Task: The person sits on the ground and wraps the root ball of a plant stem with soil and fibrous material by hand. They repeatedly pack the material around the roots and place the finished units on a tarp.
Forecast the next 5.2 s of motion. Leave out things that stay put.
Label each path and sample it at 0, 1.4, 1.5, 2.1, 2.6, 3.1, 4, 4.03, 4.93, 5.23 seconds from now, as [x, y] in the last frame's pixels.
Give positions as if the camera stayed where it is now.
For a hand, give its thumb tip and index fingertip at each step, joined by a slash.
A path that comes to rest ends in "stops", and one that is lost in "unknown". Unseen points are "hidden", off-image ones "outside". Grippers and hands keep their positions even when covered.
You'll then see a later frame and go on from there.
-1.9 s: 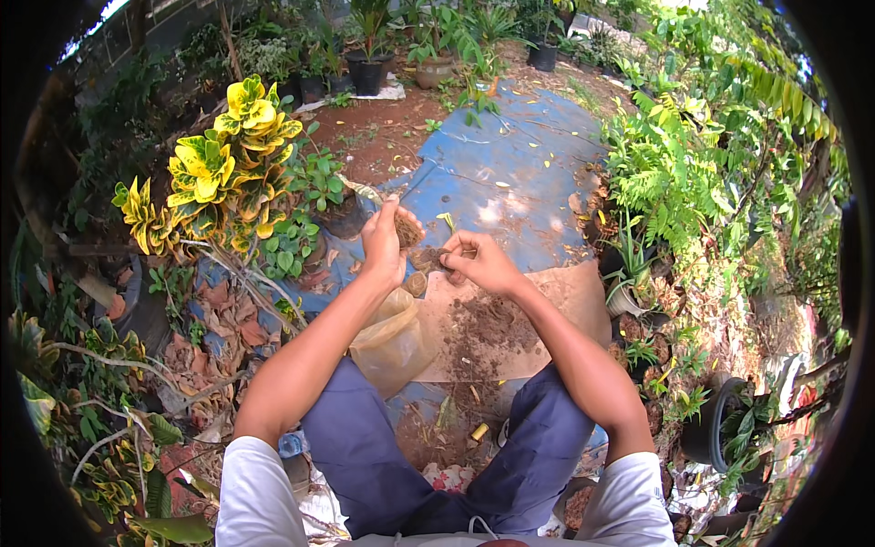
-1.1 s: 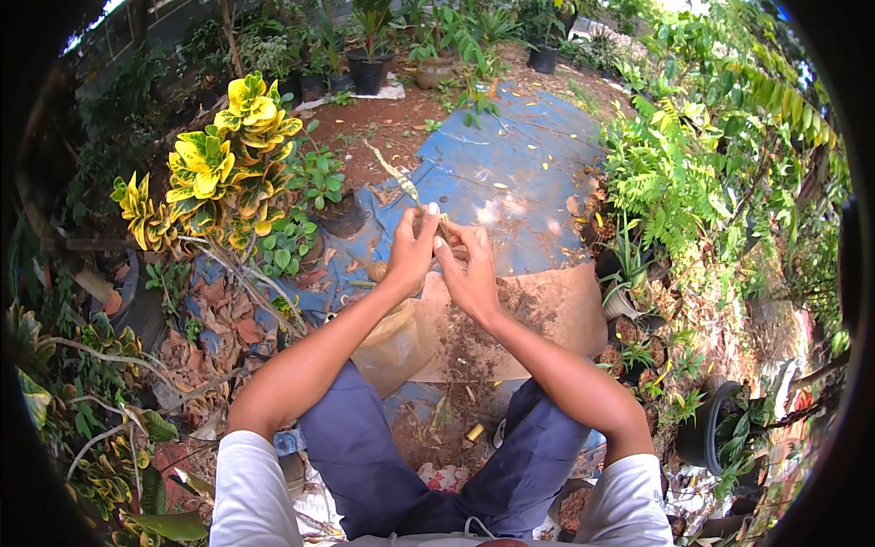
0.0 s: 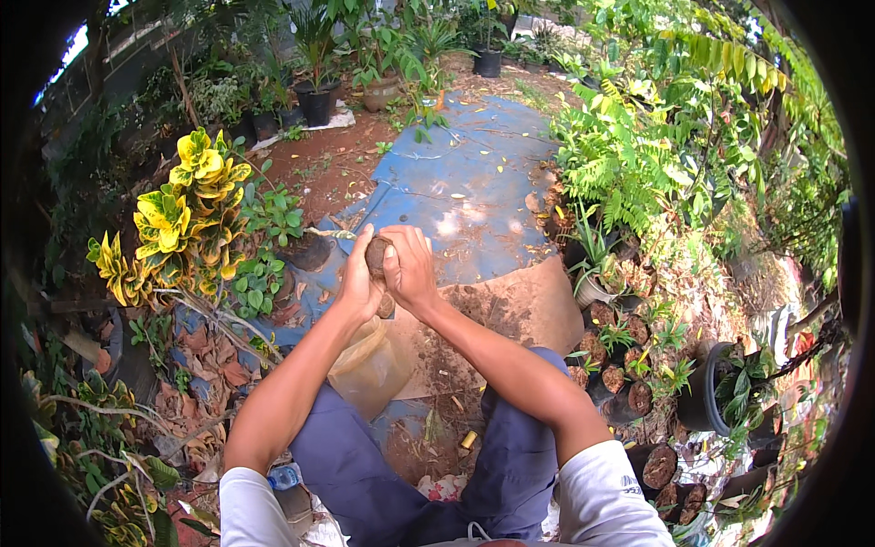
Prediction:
plant stem with soil root ball: [376, 254] [378, 261] [385, 262] [391, 264] [431, 250] [456, 265] [428, 308] [430, 307] [436, 266] [440, 260]
left hand: [368, 227]/[388, 235] [376, 231]/[394, 246] [379, 233]/[401, 245] [392, 245]/[401, 252] [427, 220]/[445, 229] [452, 237]/[471, 242] [419, 284]/[428, 293] [421, 283]/[430, 291] [450, 264]/[444, 260] [447, 256]/[440, 257]
right hand: [383, 250]/[384, 234] [387, 259]/[383, 247] [388, 259]/[388, 249] [393, 257]/[399, 261] [450, 224]/[438, 238] [453, 249]/[459, 257] [476, 334]/[476, 319] [477, 331]/[478, 317] [455, 260]/[446, 248] [448, 238]/[449, 247]

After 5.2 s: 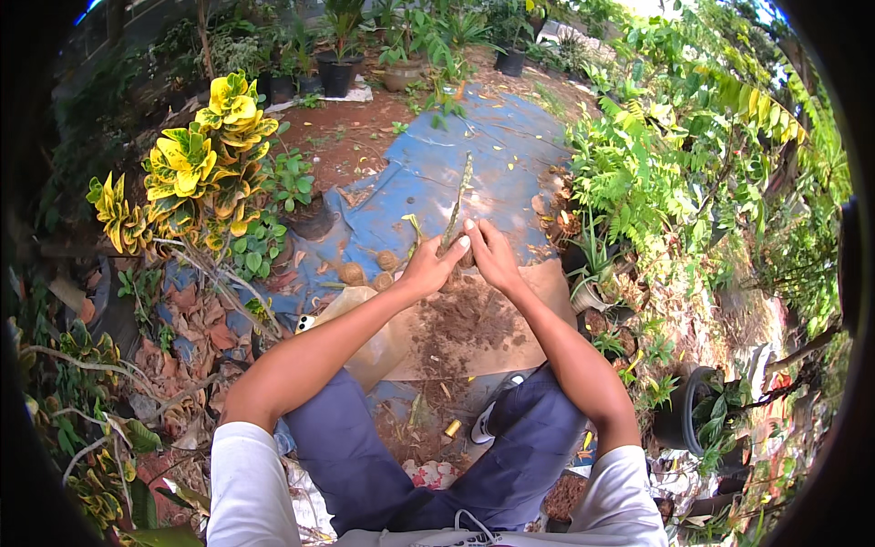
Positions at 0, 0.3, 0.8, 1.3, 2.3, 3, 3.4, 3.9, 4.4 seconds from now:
plant stem with soil root ball: [455, 245] [451, 244] [429, 239] [427, 237] [429, 245] [422, 255] [415, 255] [421, 236] [420, 218]
left hand: [464, 242]/[454, 242] [460, 227]/[454, 239] [439, 227]/[425, 233] [439, 232]/[412, 225] [428, 232]/[439, 245] [408, 226]/[429, 245] [395, 223]/[425, 239] [403, 210]/[433, 221] [410, 192]/[436, 199]
right hand: [468, 224]/[465, 234] [467, 205]/[467, 226] [443, 208]/[451, 232] [443, 213]/[462, 235] [450, 242]/[449, 236] [443, 247]/[440, 234] [422, 248]/[424, 235] [414, 235]/[427, 226] [434, 195]/[436, 203]

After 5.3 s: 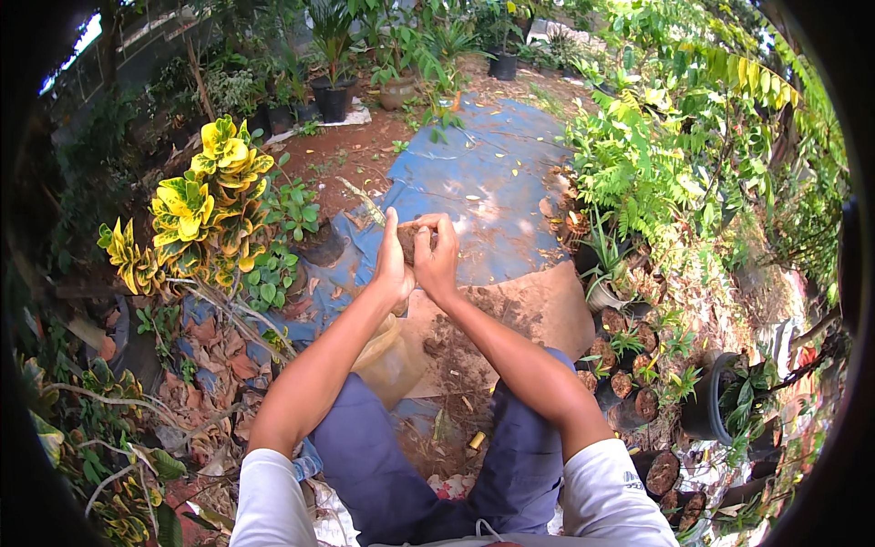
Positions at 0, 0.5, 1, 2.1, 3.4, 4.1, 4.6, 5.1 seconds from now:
plant stem with soil root ball: [407, 241] [409, 240] [404, 253] [418, 258] [362, 273] [360, 281] [376, 281] [399, 274]
left hand: [402, 216]/[419, 223] [400, 209]/[420, 226] [396, 223]/[418, 232] [412, 229]/[426, 239] [372, 260]/[368, 264] [374, 274]/[367, 274] [389, 270]/[382, 269] [405, 249]/[401, 253]
right hand: [419, 230]/[420, 227] [427, 234]/[423, 235] [401, 253]/[408, 242] [422, 243]/[424, 246] [483, 329]/[488, 329] [471, 337]/[473, 329] [477, 348]/[485, 343] [505, 247]/[506, 248]

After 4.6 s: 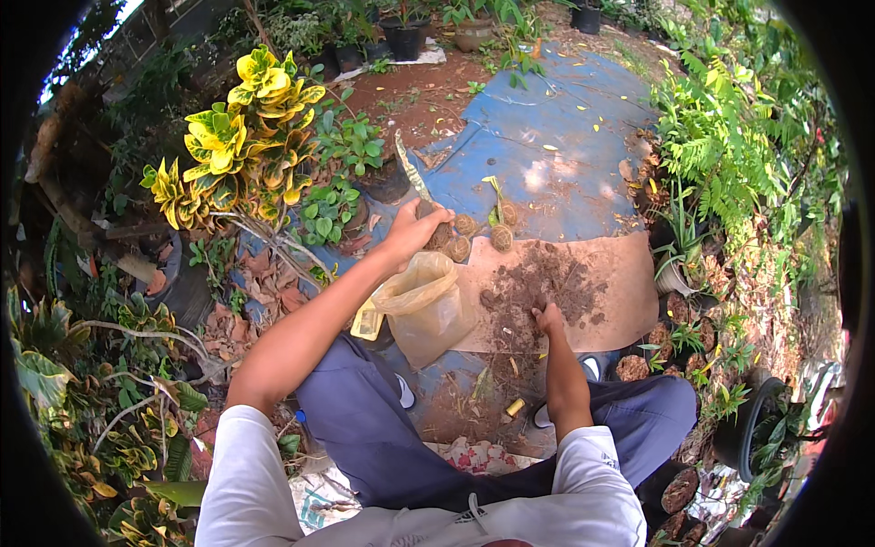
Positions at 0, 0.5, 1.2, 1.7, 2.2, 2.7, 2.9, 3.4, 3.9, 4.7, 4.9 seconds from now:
plant stem with soil root ball: [433, 223] [459, 218] [483, 221] [481, 208] [491, 194] [498, 177] [489, 180] [455, 184] [432, 186] [525, 187] [535, 188]
small clump of soil: hidden [578, 198] [506, 204] hidden hidden hidden hidden hidden hidden hidden hidden
left hand: [449, 212]/[442, 211] [467, 191]/[463, 195] [487, 186]/[502, 198] [478, 182]/[493, 181] [493, 169]/[513, 176] [491, 151]/[512, 163] [488, 144]/[504, 159] [457, 153]/[470, 164] [431, 159]/[450, 174] [517, 150]/[545, 165] [529, 157]/[551, 168]
right hand: [535, 309]/[544, 305] [579, 205]/[580, 206] [497, 208]/[495, 196] [486, 210]/[487, 187] [489, 201]/[498, 170] [508, 170]/[502, 162] [506, 168]/[496, 160] [455, 182]/[455, 167] [430, 197]/[436, 172] [513, 185]/[530, 167] [529, 185]/[542, 172]

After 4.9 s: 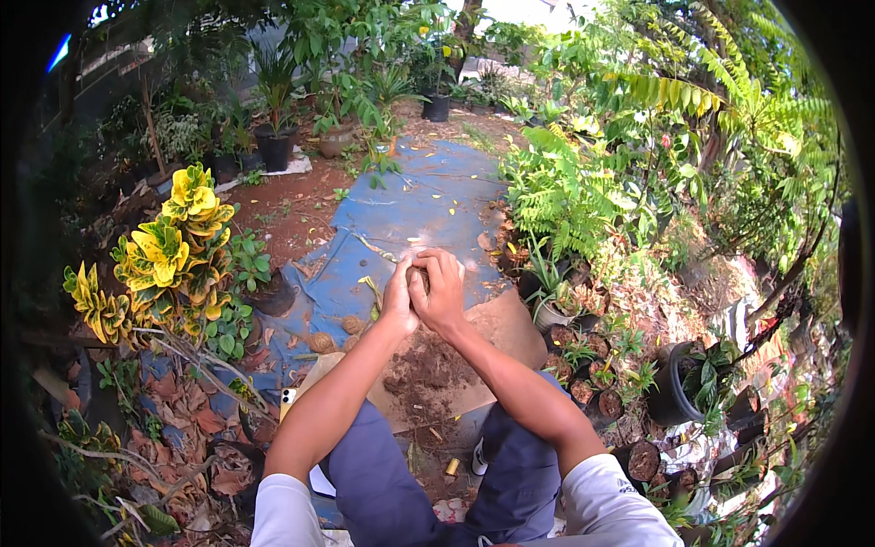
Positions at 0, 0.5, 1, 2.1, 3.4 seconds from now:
plant stem with soil root ball: [416, 278] [427, 280] [431, 275] [398, 284] [300, 302]
left hand: [406, 254]/[424, 258] [418, 258]/[437, 263] [419, 257]/[432, 260] [389, 256]/[403, 275] [289, 280]/[301, 276]
right hand: [412, 276]/[419, 263] [429, 277]/[434, 271] [425, 276]/[437, 273] [398, 277]/[410, 271] [298, 287]/[291, 296]

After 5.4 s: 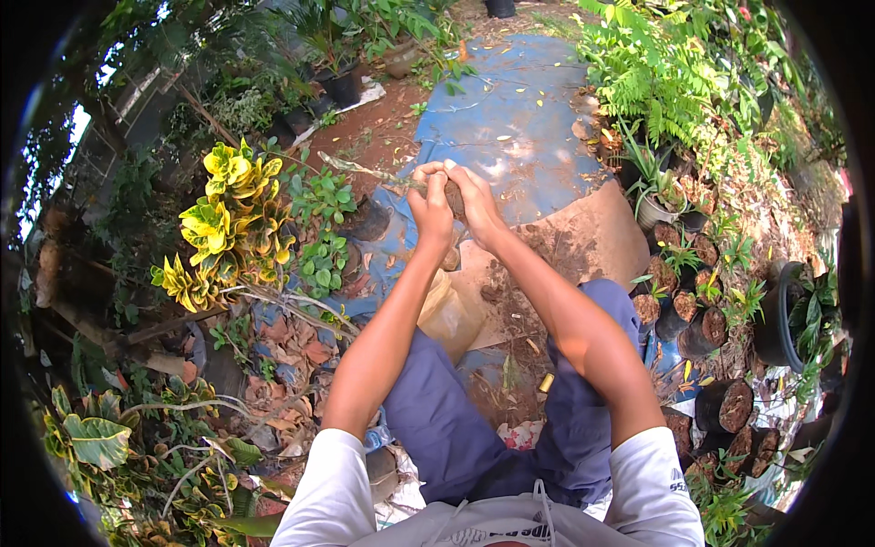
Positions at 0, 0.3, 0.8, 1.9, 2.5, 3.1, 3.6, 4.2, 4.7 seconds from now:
plant stem with soil root ball: [446, 194] [438, 193] [435, 203] [417, 252] [414, 233] [418, 234] [429, 240] [432, 224] [435, 219]
small clump of soil: hidden hidden hidden hidden [500, 269] [506, 217] [511, 191] [453, 198] [461, 193]
left hand: [438, 169]/[444, 170] [432, 171]/[439, 171] [440, 181]/[438, 181] [414, 227]/[424, 231] [409, 213]/[417, 220] [417, 210]/[421, 215] [438, 222]/[439, 225] [449, 206]/[447, 208] [451, 203]/[448, 207]
right hand: [453, 160]/[434, 172] [460, 159]/[449, 176] [453, 163]/[449, 185] [502, 301]/[501, 282] [499, 277]/[499, 260] [509, 208]/[506, 202] [504, 204]/[504, 196] [458, 210]/[451, 182] [467, 205]/[452, 179]

